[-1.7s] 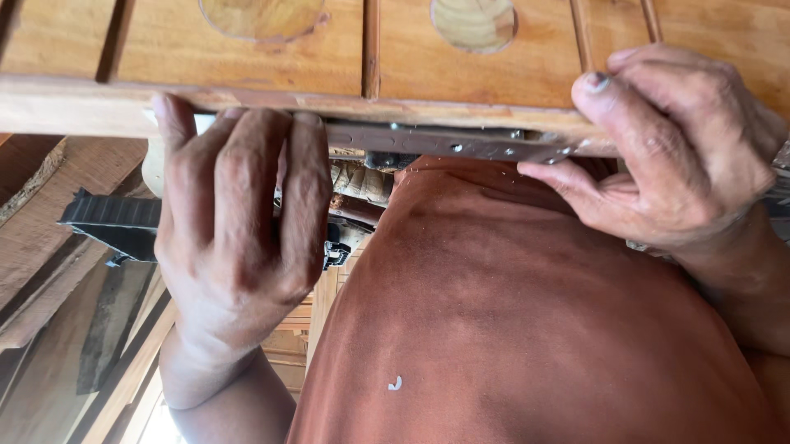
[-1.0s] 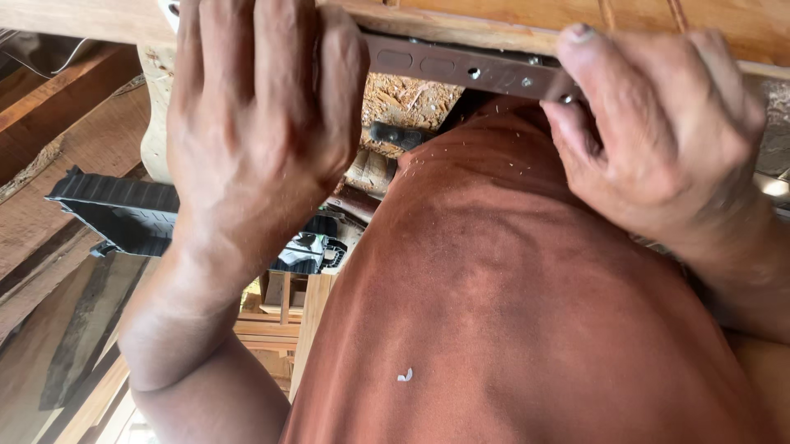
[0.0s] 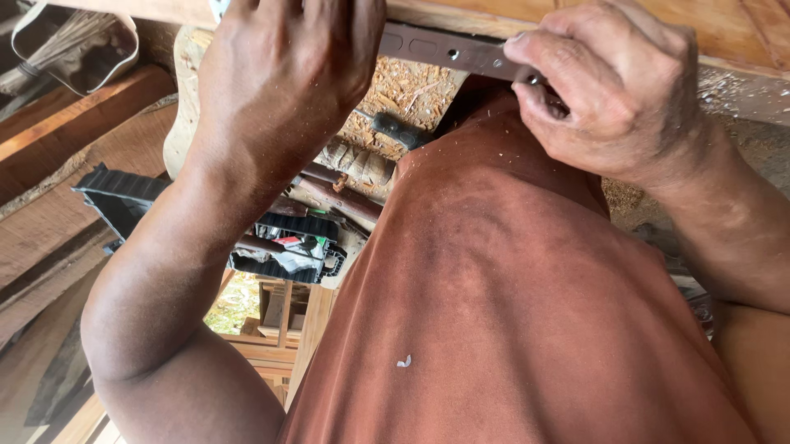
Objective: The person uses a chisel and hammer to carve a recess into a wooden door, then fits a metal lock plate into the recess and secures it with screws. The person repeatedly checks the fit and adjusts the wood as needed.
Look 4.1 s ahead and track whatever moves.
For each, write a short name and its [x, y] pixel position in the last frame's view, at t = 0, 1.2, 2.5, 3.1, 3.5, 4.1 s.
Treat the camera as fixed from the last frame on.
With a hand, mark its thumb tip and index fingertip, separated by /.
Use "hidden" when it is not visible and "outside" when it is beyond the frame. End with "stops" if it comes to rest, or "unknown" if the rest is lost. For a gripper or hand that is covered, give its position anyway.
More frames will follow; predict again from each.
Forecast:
metal mortise lock: [417, 46] [449, 96] [299, 166] [317, 158] [304, 152] [308, 160]
left hand: [324, 17]/outside [396, 49]/[390, 23] [269, 168]/[256, 104] [283, 166]/[307, 103] [281, 169]/[304, 91] [280, 167]/[292, 96]
right hand: [536, 62]/[532, 47] [532, 113]/[518, 78] [357, 163]/[341, 95] [492, 18]/outside [547, 13]/outside outside

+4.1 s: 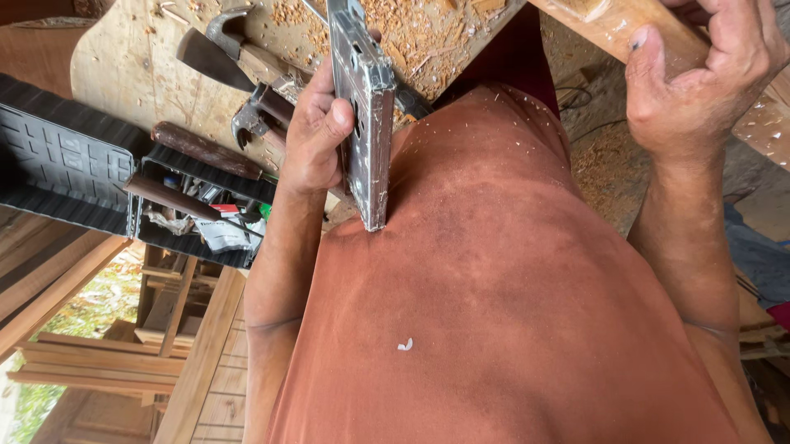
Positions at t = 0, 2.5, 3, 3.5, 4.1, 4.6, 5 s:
metal mortise lock: [363, 117] hidden hidden hidden [115, 247] stops
claw hammer with thick wrapped handle: hidden [274, 79] [299, 41] [277, 56] [513, 34] outside [696, 196]
narrow chisel with brown handle: [181, 202] hidden hidden hidden outside [238, 164] [442, 112]
right hand: [657, 47]/[672, 25] [314, 109]/[244, 58] [337, 88]/[294, 12] [313, 80]/[248, 28] [487, 120]/[496, 47] [696, 178]/outside [692, 220]/[789, 217]

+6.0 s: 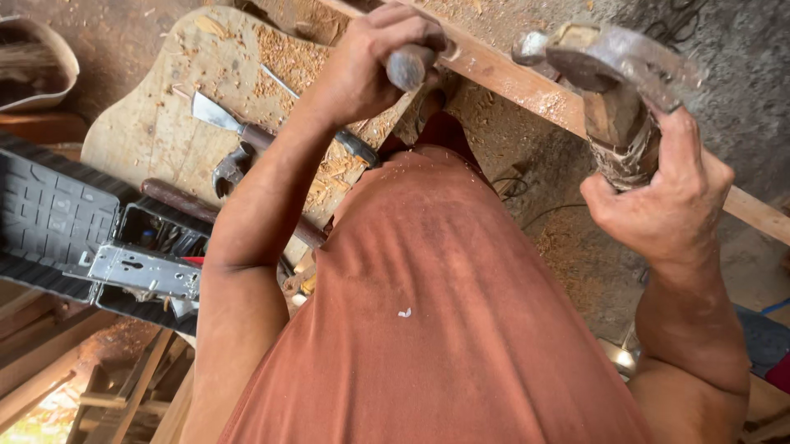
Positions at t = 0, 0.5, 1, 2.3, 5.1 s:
claw hammer with thick wrapped handle: [617, 111] [617, 114] [598, 117] [640, 114] [523, 130]
narrow chisel with brown handle: [411, 64] [438, 75] [424, 28] hidden [214, 181]
left hand: [447, 75]/[444, 52] [440, 89]/[449, 59] [434, 66]/[436, 47] unknown
right hand: [612, 161]/[653, 97] [618, 146]/[662, 81] [617, 135]/[653, 84] [607, 166]/[628, 135] [562, 148]/[575, 102]

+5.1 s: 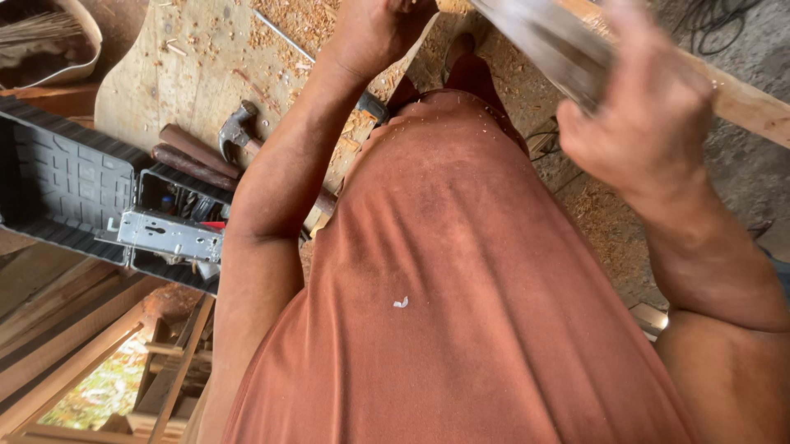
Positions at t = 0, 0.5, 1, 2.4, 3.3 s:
claw hammer with thick wrapped handle: [562, 52] [665, 47] [658, 42] [575, 141] [561, 142]
wide chisel with frayed handle end: hidden hidden outside [434, 40] [463, 27]
right hand: [615, 71]/[635, 0] [660, 99]/[696, 40] [648, 86]/[688, 23] [553, 158]/[627, 74] [572, 148]/[628, 73]

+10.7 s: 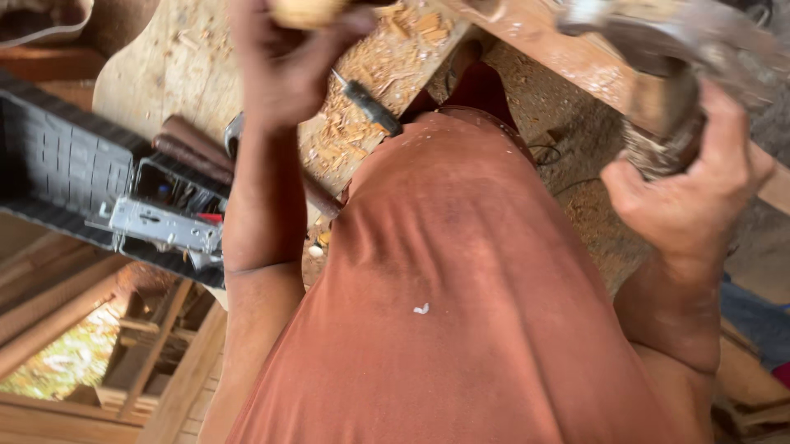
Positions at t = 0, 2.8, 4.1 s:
claw hammer with thick wrapped handle: [663, 99] [509, 76] [506, 153]
narrow chisel with brown handle: [197, 143] [157, 171] [432, 94]
wide chisel with frayed handle end: [306, 11] [261, 134] [261, 134]
left hand: [310, 22]/[300, 6] [86, 153]/[67, 133] [442, 94]/[456, 65]
right hand: [635, 145]/[686, 95] [524, 134]/[532, 80] [541, 166]/[579, 126]

